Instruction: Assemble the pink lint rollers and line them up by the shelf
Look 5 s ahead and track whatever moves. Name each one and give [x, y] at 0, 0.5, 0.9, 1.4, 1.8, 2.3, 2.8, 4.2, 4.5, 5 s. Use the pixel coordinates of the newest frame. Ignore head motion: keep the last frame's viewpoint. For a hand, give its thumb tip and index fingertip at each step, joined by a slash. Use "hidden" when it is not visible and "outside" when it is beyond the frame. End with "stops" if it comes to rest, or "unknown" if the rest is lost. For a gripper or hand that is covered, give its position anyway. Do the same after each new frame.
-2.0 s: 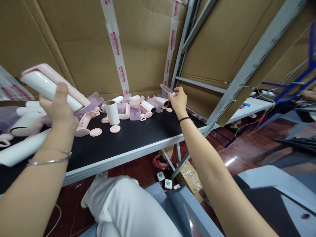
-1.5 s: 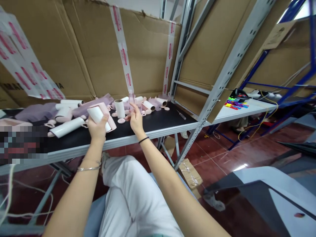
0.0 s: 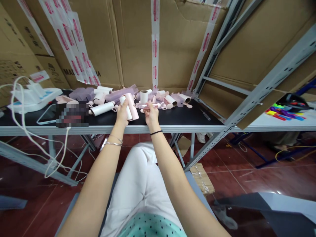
pink lint roller head with white roll: [129, 107] [131, 110] [131, 110] [131, 108] [186, 108] [184, 109] [219, 109] [189, 104] [195, 100] [163, 107]
pink handle with heart loop: [151, 106] [156, 107] [156, 106] [151, 106] [194, 94] [183, 95] [238, 94] [206, 95] [216, 96] [174, 84]
translucent purple roller cover: [159, 102] [159, 102] [159, 102] [159, 102] [159, 102] [159, 102] [159, 102] [159, 102] [163, 112] [161, 118]
left hand: [128, 98]/[129, 101] [132, 102]/[130, 101] [133, 102]/[131, 103] [128, 98]/[131, 101] [125, 96]/[132, 102] [128, 98]/[132, 102] [127, 99]/[132, 102] [163, 105]/[159, 104] [160, 116]/[155, 117] [158, 122]/[148, 104]
right hand: [148, 100]/[149, 102] [150, 101]/[151, 104] [146, 101]/[149, 106] [134, 108]/[138, 107] [186, 105]/[189, 104] [184, 110]/[187, 107] [222, 110]/[226, 108] [195, 107]/[197, 107] [200, 105]/[200, 104] [171, 106]/[169, 102]

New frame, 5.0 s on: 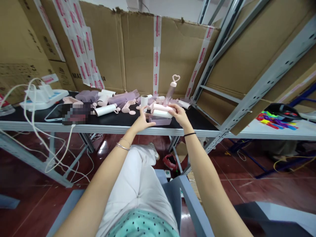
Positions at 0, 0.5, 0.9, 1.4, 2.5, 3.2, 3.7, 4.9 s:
pink lint roller head with white roll: [161, 111] [159, 118] [164, 118] [215, 122] [212, 119] stops
pink handle with heart loop: [171, 91] [164, 100] [167, 100] [222, 105] [224, 104] stops
translucent purple roller cover: [159, 121] [159, 122] [163, 121] [215, 125] [212, 121] stops
white lint roll: [185, 105] [185, 105] [185, 105] [185, 105] [185, 105] [179, 109] [173, 110] [183, 105]
round pink end cap: hidden hidden hidden hidden hidden hidden [170, 115] [156, 119]
left hand: [156, 124]/[147, 107] [156, 125]/[146, 107] [155, 121]/[146, 107] [155, 122]/[149, 109] [152, 121]/[151, 114] [160, 123]/[163, 119] [159, 120]/[159, 118] [160, 124]/[159, 113]
right hand: [168, 110]/[167, 107] [166, 116]/[163, 115] [167, 123]/[168, 113] [206, 122]/[215, 116] [182, 99]/[185, 97] [176, 105]/[183, 106] [170, 105]/[177, 103] [180, 109]/[185, 105]

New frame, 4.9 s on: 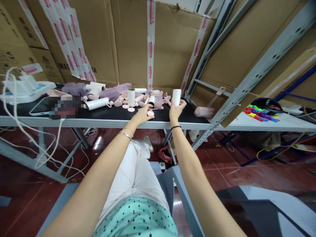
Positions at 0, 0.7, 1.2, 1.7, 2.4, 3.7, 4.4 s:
white lint roll: [176, 98] [157, 103] [154, 104] [149, 105] stops
round pink end cap: [150, 113] [146, 107] [151, 111] hidden hidden hidden hidden
round pink end cap: hidden hidden hidden hidden [163, 110] [157, 97] [147, 98]
left hand: [154, 117]/[153, 107] [150, 113]/[147, 100] [154, 117]/[151, 103] [153, 118]/[151, 100] [152, 116]/[154, 107] [150, 114]/[148, 104] [150, 114]/[147, 103]
right hand: [173, 103]/[179, 99] [151, 105]/[155, 101] [150, 107]/[151, 105] [146, 109]/[146, 109] [162, 111]/[162, 111] [157, 97]/[155, 94] [154, 107]/[141, 96]

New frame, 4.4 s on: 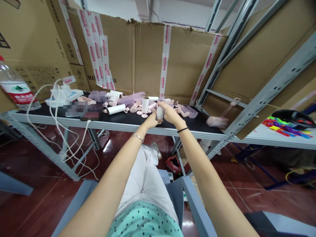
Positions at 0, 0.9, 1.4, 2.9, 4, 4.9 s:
pink roller frame: [183, 112] [183, 112] [183, 112] [183, 112] [179, 112] [184, 105]
right hand: [166, 114]/[155, 104] [171, 113]/[170, 99] [173, 117]/[169, 108] [174, 111]/[174, 110] [176, 116]/[181, 113] [183, 111]/[183, 110]

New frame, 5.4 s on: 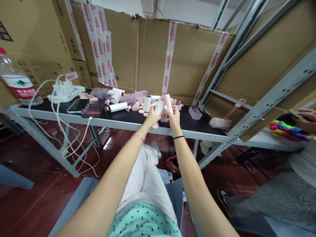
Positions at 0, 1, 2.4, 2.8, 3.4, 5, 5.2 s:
white lint roll: [159, 109] [163, 110] [156, 104] [144, 102] [136, 104] [141, 102] [128, 105]
round pink end cap: [161, 101] [167, 105] [158, 97] [140, 96] [129, 100] [136, 97] [119, 103]
pink roller frame: [168, 105] [183, 116] [180, 115] [181, 114] [188, 117] stops
left hand: [163, 115]/[157, 107] [164, 117]/[159, 110] [161, 110]/[155, 107] [146, 102]/[147, 104] [135, 103]/[141, 105] [139, 102]/[145, 104] [132, 104]/[131, 105]
right hand: [165, 109]/[168, 107] [185, 113]/[186, 116] [182, 116]/[186, 113] [185, 115]/[187, 114] [147, 115]/[146, 113] [152, 110]/[151, 109] [159, 107]/[155, 105]

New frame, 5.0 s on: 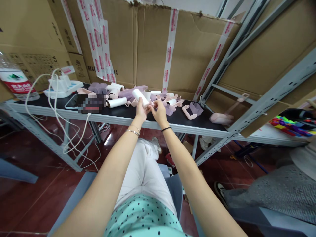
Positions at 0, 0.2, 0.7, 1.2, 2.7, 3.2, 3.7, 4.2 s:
white lint roll: [141, 98] [127, 101] [130, 101] [138, 98] [142, 99] [151, 100] [154, 102] [148, 100]
round pink end cap: [135, 92] [118, 99] [122, 98] [132, 93] [138, 94] [152, 94] [155, 95] hidden
pink roller frame: [189, 113] [189, 113] [189, 113] [189, 113] [189, 113] [181, 97] [161, 100] [156, 101]
left hand: [138, 97]/[145, 100] [131, 99]/[130, 101] [135, 99]/[131, 101] [145, 99]/[138, 99] [149, 101]/[144, 100] [157, 107]/[152, 103] [158, 102]/[155, 104] [149, 98]/[151, 102]
right hand: [151, 106]/[151, 105] [159, 103]/[155, 101] [143, 109]/[142, 109] [161, 97]/[159, 98] [182, 106]/[181, 102] [178, 103]/[182, 99] [160, 103]/[158, 107] [152, 106]/[152, 109]

